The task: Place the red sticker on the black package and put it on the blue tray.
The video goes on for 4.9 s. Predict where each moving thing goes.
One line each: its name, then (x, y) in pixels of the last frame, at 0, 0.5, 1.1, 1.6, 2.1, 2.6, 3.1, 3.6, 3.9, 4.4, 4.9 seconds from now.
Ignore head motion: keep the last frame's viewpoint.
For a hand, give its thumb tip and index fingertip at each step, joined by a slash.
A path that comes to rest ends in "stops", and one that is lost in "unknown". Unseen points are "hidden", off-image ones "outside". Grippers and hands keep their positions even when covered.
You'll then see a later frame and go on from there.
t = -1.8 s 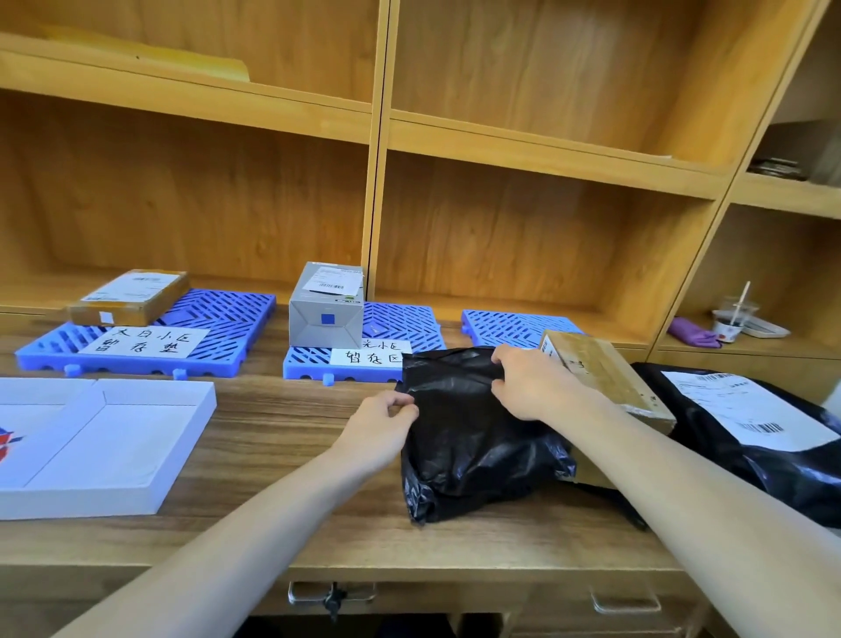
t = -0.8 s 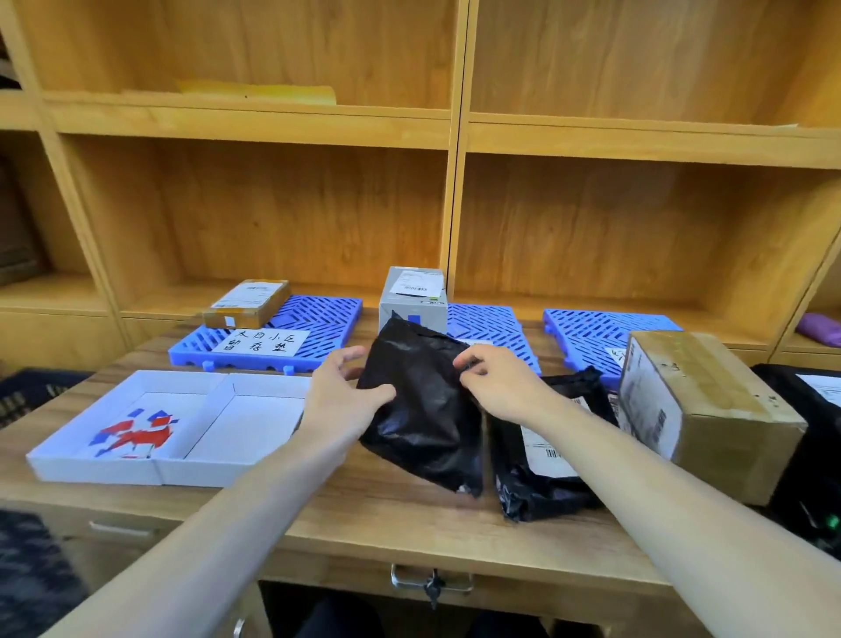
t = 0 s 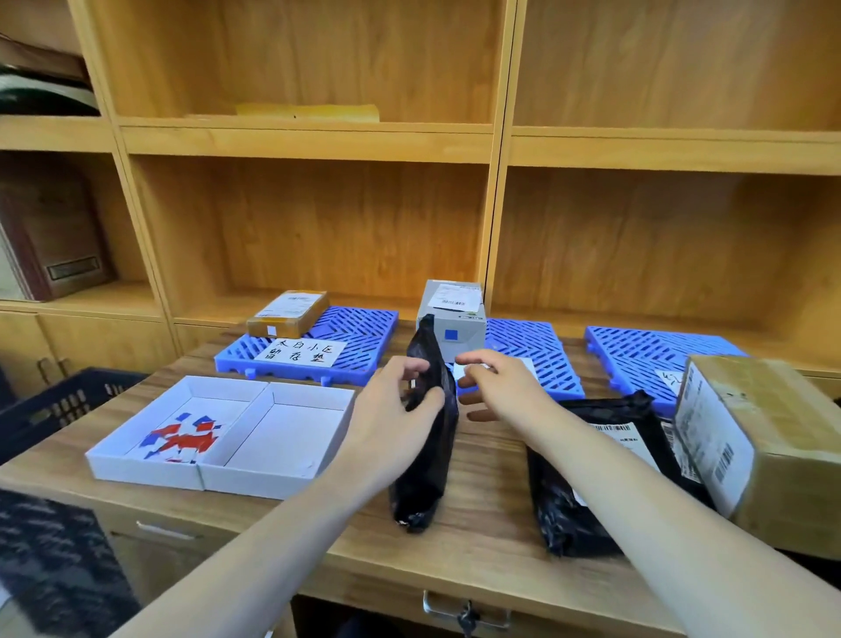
black plastic package with white label: (431, 428) (468, 436) (445, 449) (453, 457) (433, 454) stops
small red square sticker: hidden hidden hidden hidden hidden hidden hidden hidden (196, 432) (196, 410) (272, 396)
left hand: (438, 390)/(436, 367) (421, 407)/(429, 396) (405, 447)/(406, 418) (417, 453)/(424, 435) (370, 408)/(371, 385) (267, 378)/(272, 362) (174, 370)/(182, 356) (143, 406)/(157, 390) (150, 410)/(167, 396) (167, 402)/(186, 388) (261, 389)/(272, 395)
right hand: (474, 367)/(454, 359) (496, 400)/(508, 373) (476, 416)/(478, 382) (474, 431)/(464, 421) (429, 403)/(423, 378) (333, 382)/(323, 365) (238, 374)/(233, 359) (184, 439)/(180, 430) (187, 441)/(184, 433) (199, 412)/(199, 404) (268, 393)/(271, 386)

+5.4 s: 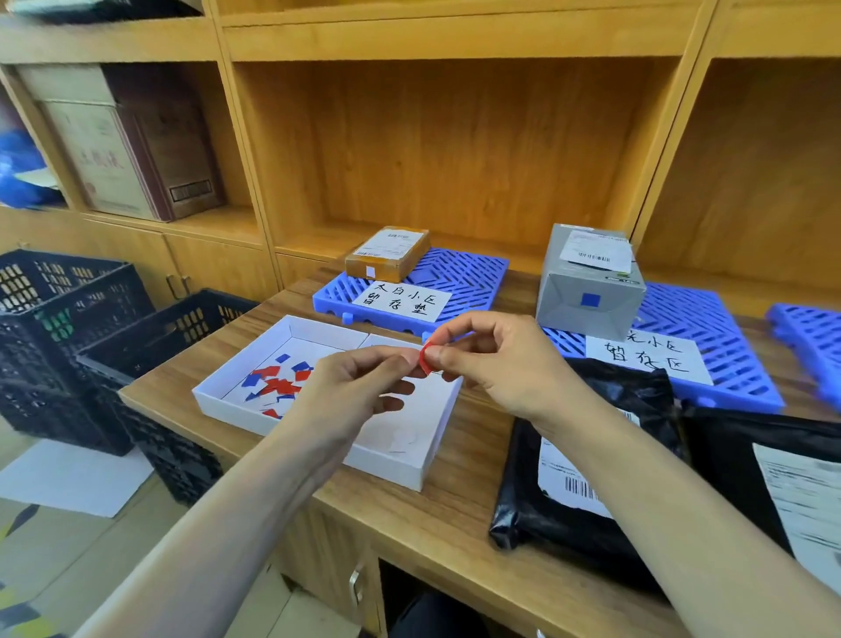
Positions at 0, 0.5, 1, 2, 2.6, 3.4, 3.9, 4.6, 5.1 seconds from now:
small red square sticker: (426, 359) (432, 336) (440, 341) (440, 361) (434, 354) (434, 364) (435, 368) (438, 373) (469, 394)
left hand: (413, 357)/(427, 362) (424, 341)/(436, 343) (427, 348)/(439, 349) (429, 369)/(448, 374) (424, 364)/(437, 366) (417, 376)/(429, 375) (414, 377)/(417, 374) (431, 376)/(446, 367) (460, 402)/(477, 393)
right hand: (426, 351)/(431, 349) (435, 325)/(433, 326) (439, 334)/(437, 333) (443, 341)/(433, 348) (436, 353)/(439, 350) (439, 355)/(445, 363) (447, 349)/(455, 354) (446, 353)/(451, 352) (472, 381)/(483, 385)

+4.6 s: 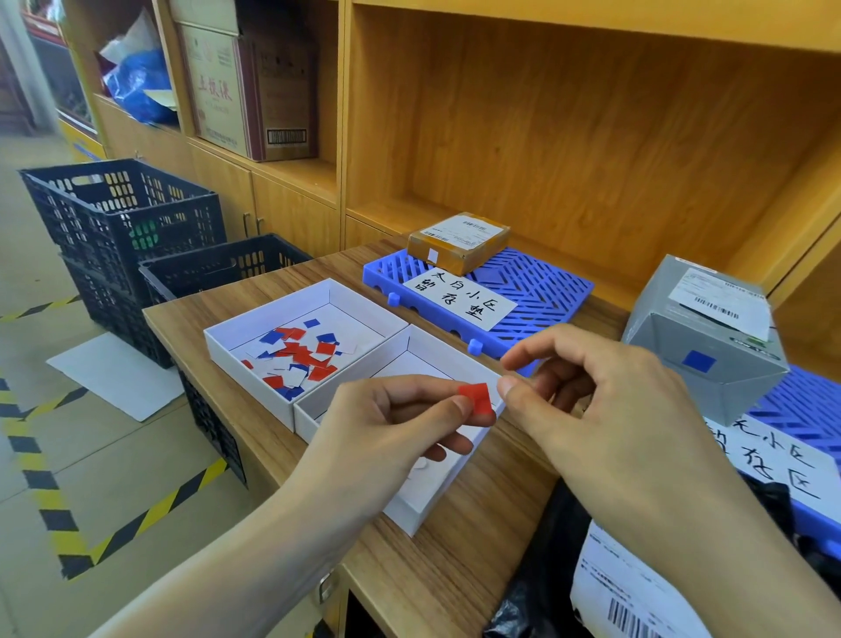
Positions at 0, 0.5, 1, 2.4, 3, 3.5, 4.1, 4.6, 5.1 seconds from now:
black plastic package with white label: (624, 579) (624, 579) (624, 579) (652, 558) (648, 563) (640, 576) (618, 547) (729, 445) outside
small red square sticker: (476, 401) (511, 448) outside outside outside outside outside outside hidden
left hand: (465, 401)/(488, 397) (495, 455)/(523, 451) outside outside outside (585, 613)/(594, 559) (548, 544)/(578, 533) (626, 406)/(672, 407) outside
right hand: (494, 379)/(502, 380) (522, 433)/(536, 444) outside outside outside outside outside/(700, 617) outside unknown

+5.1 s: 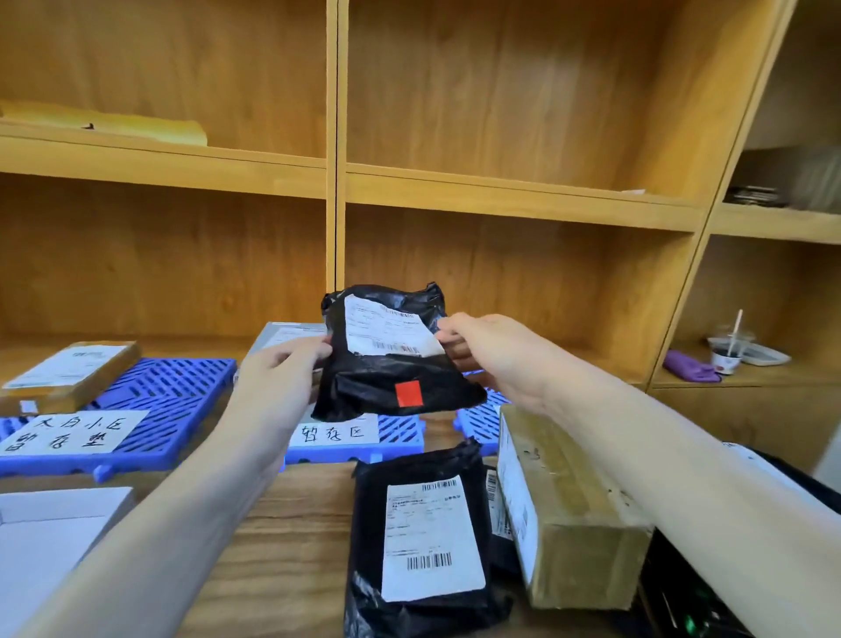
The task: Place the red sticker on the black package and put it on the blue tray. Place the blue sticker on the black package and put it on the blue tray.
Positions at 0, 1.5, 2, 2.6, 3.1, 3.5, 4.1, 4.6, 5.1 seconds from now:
black plastic package with white label: (392, 350) (486, 372) (487, 369) (480, 372) stops
black plastic package with white label: (426, 542) (426, 542) (426, 542) (426, 542) (426, 542) (424, 553) (398, 546) (310, 549) (293, 542)
small red square sticker: (409, 393) (501, 397) stops
left hand: (325, 351)/(350, 345) (468, 365)/(468, 375) (454, 355)/(463, 360) (402, 343)/(413, 345) (363, 449)/(377, 434) (367, 571)/(392, 539) (330, 605)/(353, 563) outside/(258, 576) outside/(237, 567)
right hand: (436, 328)/(435, 342) (510, 355)/(507, 367) (511, 335)/(508, 352) (458, 320)/(454, 339) (420, 417)/(408, 418) (473, 535)/(448, 514) (445, 543)/(421, 549) (338, 542)/(336, 558) (304, 619)/(310, 536)

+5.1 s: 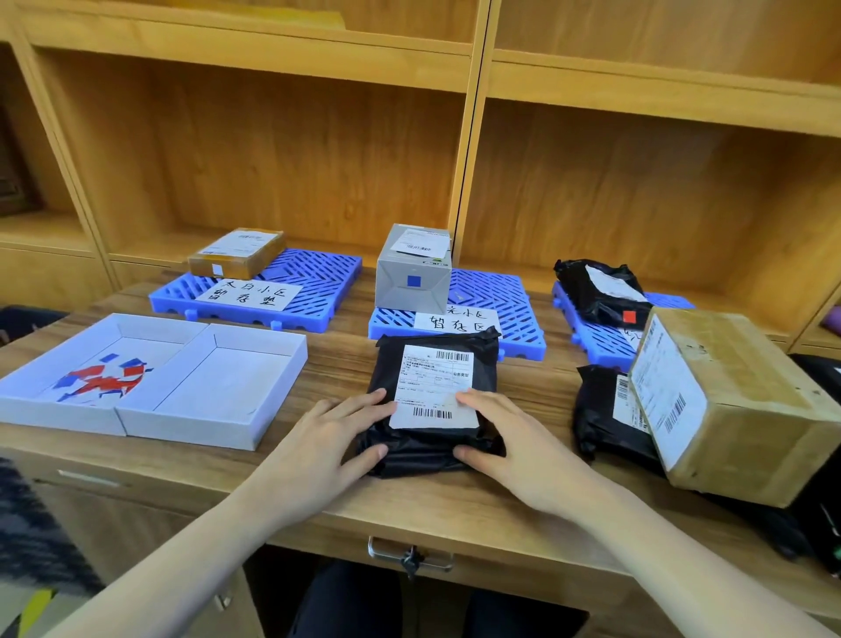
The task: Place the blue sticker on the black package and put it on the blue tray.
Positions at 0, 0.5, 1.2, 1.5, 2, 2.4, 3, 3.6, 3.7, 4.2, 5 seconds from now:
small blue square sticker: hidden hidden hidden hidden hidden hidden (130, 364) (122, 367) (118, 361) (124, 334) (158, 314)
left hand: (384, 446)/(400, 399) (375, 448)/(397, 396) (345, 389)/(352, 348) (263, 356)/(270, 324) (80, 333)/(92, 305) (26, 329)/(37, 306) (43, 336)/(53, 316) (49, 342)/(64, 322) (55, 343)/(70, 323) (91, 323)/(110, 325) (147, 312)/(158, 318)
right hand: (455, 448)/(456, 392) (464, 447)/(458, 395) (429, 375)/(427, 343) (351, 357)/(353, 326) (200, 330)/(212, 310) (133, 329)/(138, 307) (125, 352)/(125, 349) (116, 361)/(123, 356) (116, 359)/(120, 355) (124, 335)/(124, 328) (161, 319)/(164, 314)

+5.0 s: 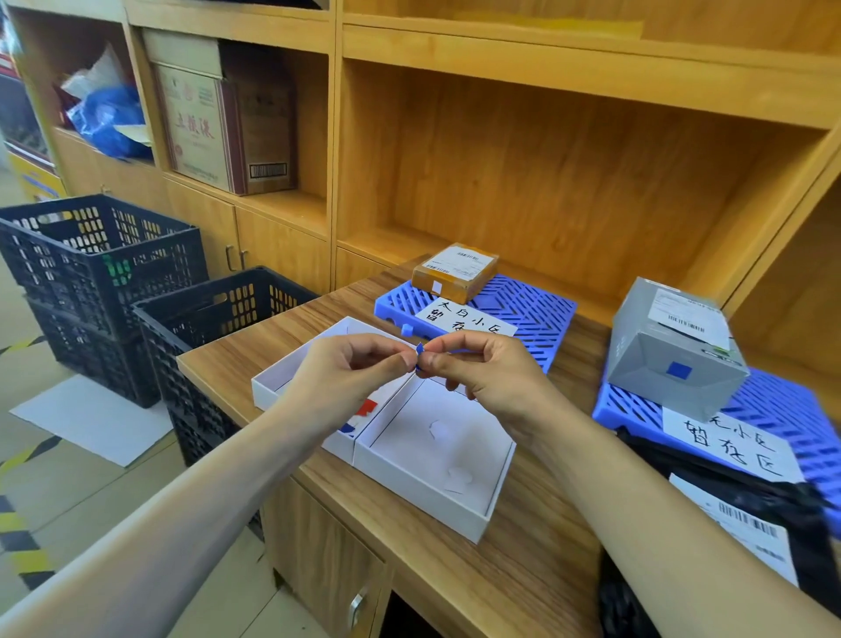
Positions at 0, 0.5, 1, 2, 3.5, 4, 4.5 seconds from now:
small blue square sticker: (419, 353) (439, 376) (455, 378) hidden (692, 511) outside outside
left hand: (412, 350)/(419, 359) (433, 379)/(442, 386) (444, 380)/(457, 384) (444, 397)/(449, 399) (682, 509)/(697, 520) outside/(798, 633) outside
right hand: (423, 361)/(426, 356) (439, 381)/(442, 378) (466, 373)/(467, 368) (499, 398)/(504, 402) (715, 518)/(726, 526) outside outside

